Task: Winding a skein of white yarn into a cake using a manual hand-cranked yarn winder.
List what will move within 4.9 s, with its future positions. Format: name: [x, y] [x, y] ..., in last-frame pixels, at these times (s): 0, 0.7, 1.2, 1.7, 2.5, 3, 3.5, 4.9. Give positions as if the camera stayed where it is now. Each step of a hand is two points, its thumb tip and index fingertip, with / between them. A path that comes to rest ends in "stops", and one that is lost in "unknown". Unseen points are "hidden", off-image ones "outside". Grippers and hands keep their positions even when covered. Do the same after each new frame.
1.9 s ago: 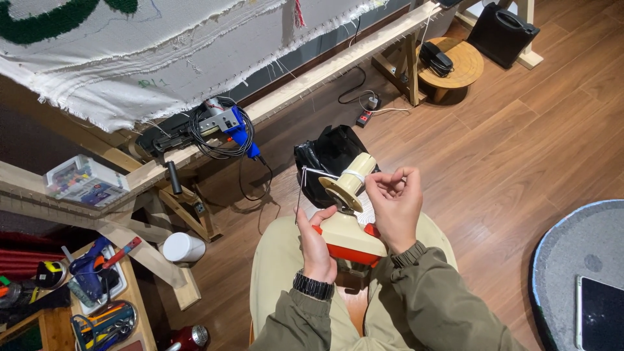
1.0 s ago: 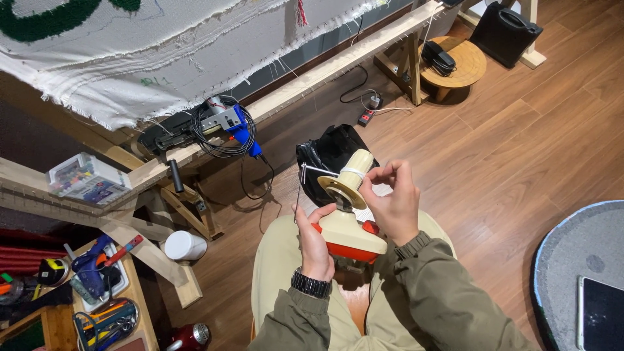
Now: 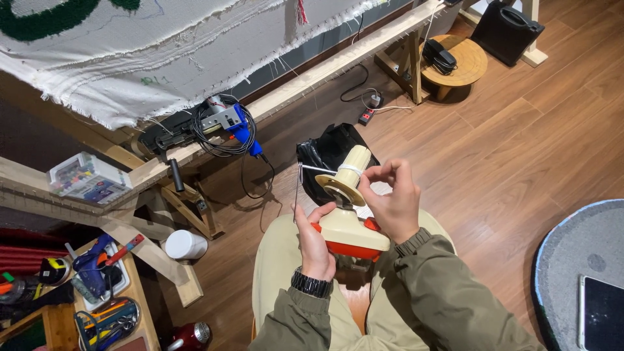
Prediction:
left hand: [292, 204]/[335, 203] [294, 201]/[330, 190] [293, 203]/[327, 190] [293, 204]/[326, 191] [293, 205]/[327, 192] [292, 204]/[327, 191] [293, 203]/[329, 190] [287, 207]/[322, 193]
right hand: [363, 178]/[383, 174] [367, 182]/[367, 176] [364, 176]/[364, 170] [364, 173]/[361, 171] [364, 176]/[364, 169] [365, 177]/[373, 161] [363, 179]/[365, 170] [372, 177]/[364, 167]

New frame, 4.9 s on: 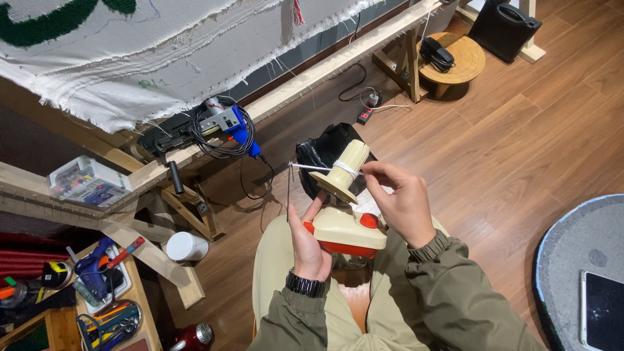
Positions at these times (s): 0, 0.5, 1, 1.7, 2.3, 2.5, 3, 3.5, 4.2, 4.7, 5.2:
right hand: [370, 176]/[362, 167] [369, 183]/[359, 175] [365, 177]/[362, 184] [363, 173]/[361, 173] [364, 178]/[370, 163] [362, 181]/[373, 168] [362, 178]/[371, 172] [358, 183]/[366, 172] [361, 179]/[365, 161] [353, 183]/[360, 167] [365, 173]/[360, 169]

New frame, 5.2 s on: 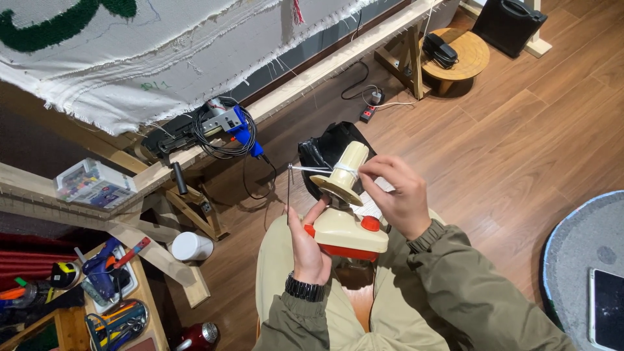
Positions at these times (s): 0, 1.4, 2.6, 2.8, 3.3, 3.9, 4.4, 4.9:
cream and red yarn winder: [345, 228] [329, 228] [332, 207] [333, 203] [343, 197] [343, 187] [340, 187] [339, 190]
white yarn: [346, 169] [330, 173] [326, 158] [328, 149] [338, 148] [340, 136] [336, 136] [336, 142]
left hand: [284, 208]/[326, 195] [272, 206]/[311, 195] [309, 199]/[313, 193] [308, 197]/[313, 185] [327, 189]/[324, 185] [323, 177]/[323, 173] [321, 175]/[320, 172] [322, 181]/[321, 176]
right hand: [365, 172]/[359, 168] [374, 181]/[373, 192] [372, 240]/[372, 239] [372, 244]/[377, 245] [395, 171]/[393, 170] [386, 205]/[384, 199] [380, 199]/[377, 194] [386, 175]/[386, 169]

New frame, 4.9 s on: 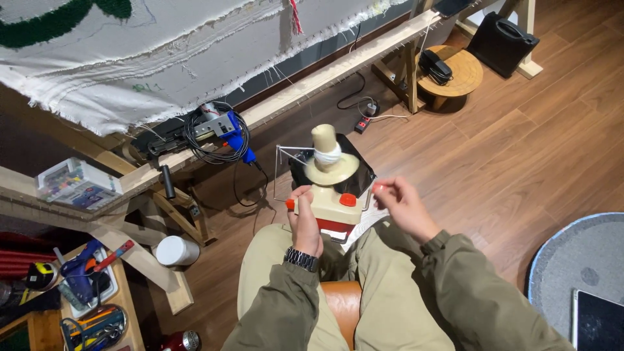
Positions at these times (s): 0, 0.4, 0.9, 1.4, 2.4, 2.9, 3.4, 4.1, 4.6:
cream and red yarn winder: [329, 203] [322, 200] [333, 200] [329, 189] [332, 196] [328, 194] [337, 200] [336, 200] [333, 193]
white yarn: [328, 154] [318, 151] [332, 145] [328, 131] [332, 143] [331, 138] [338, 151] [333, 146] [333, 137]
left hand: [312, 193]/[311, 188] [300, 192]/[303, 187] [316, 192]/[315, 185] [310, 176]/[309, 169] [316, 189]/[315, 180] [310, 183]/[308, 176] [319, 191]/[319, 186] [322, 192]/[319, 186] [312, 183]/[312, 177]
right hand: [376, 189]/[377, 183] [364, 238]/[360, 239] [386, 180]/[385, 170] [367, 225]/[365, 218] [381, 188]/[382, 180] [362, 239]/[361, 228] [386, 191]/[385, 184] [387, 182]/[386, 172] [372, 211]/[370, 207]

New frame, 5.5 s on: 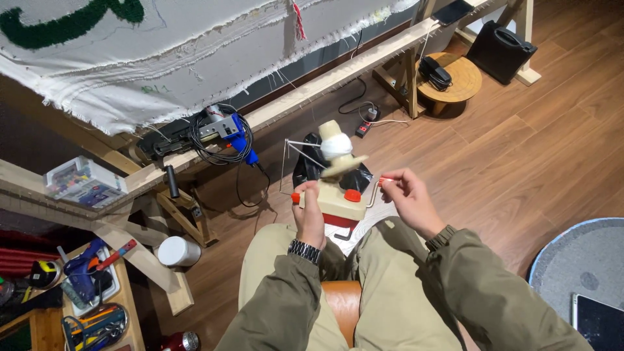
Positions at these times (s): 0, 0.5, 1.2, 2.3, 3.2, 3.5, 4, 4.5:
left hand: [318, 188]/[317, 184] [310, 188]/[309, 182] [303, 184]/[305, 178] [312, 189]/[312, 185] [318, 189]/[318, 184] [313, 187]/[313, 182] [315, 191]/[315, 186] [312, 185]/[310, 182]
right hand: [385, 183]/[383, 176] [360, 236]/[359, 231] [358, 239]/[355, 231] [377, 187]/[375, 185] [385, 181]/[383, 175] [373, 220]/[367, 216] [386, 179]/[383, 173] [361, 234]/[360, 229]

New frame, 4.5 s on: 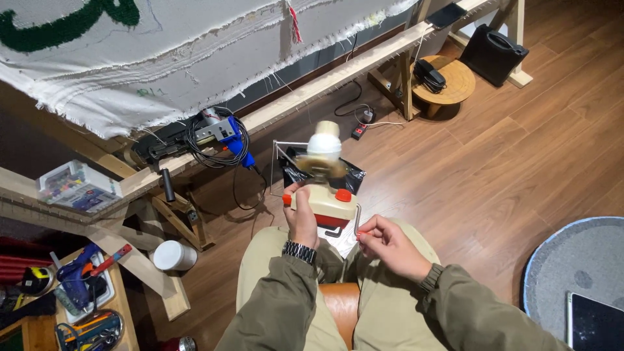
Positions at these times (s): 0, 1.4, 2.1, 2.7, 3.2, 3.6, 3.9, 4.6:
cream and red yarn winder: [326, 200] [342, 200] [343, 200] [338, 196] [354, 202] [345, 195] [342, 194] [346, 201]
white yarn: [324, 147] [344, 149] [344, 147] [339, 147] [357, 147] [351, 140] [346, 137] [347, 150]
left hand: [310, 188]/[308, 185] [327, 190]/[326, 185] [329, 190]/[328, 185] [326, 188]/[321, 183] [341, 191]/[339, 186] [332, 182]/[330, 178] [327, 182]/[324, 176] [331, 190]/[329, 186]
right hand: [359, 236]/[358, 231] [393, 188]/[389, 186] [393, 178]/[391, 175] [377, 232]/[376, 226] [402, 186]/[402, 181] [394, 203]/[393, 197] [374, 233]/[373, 228] [395, 187]/[396, 182]

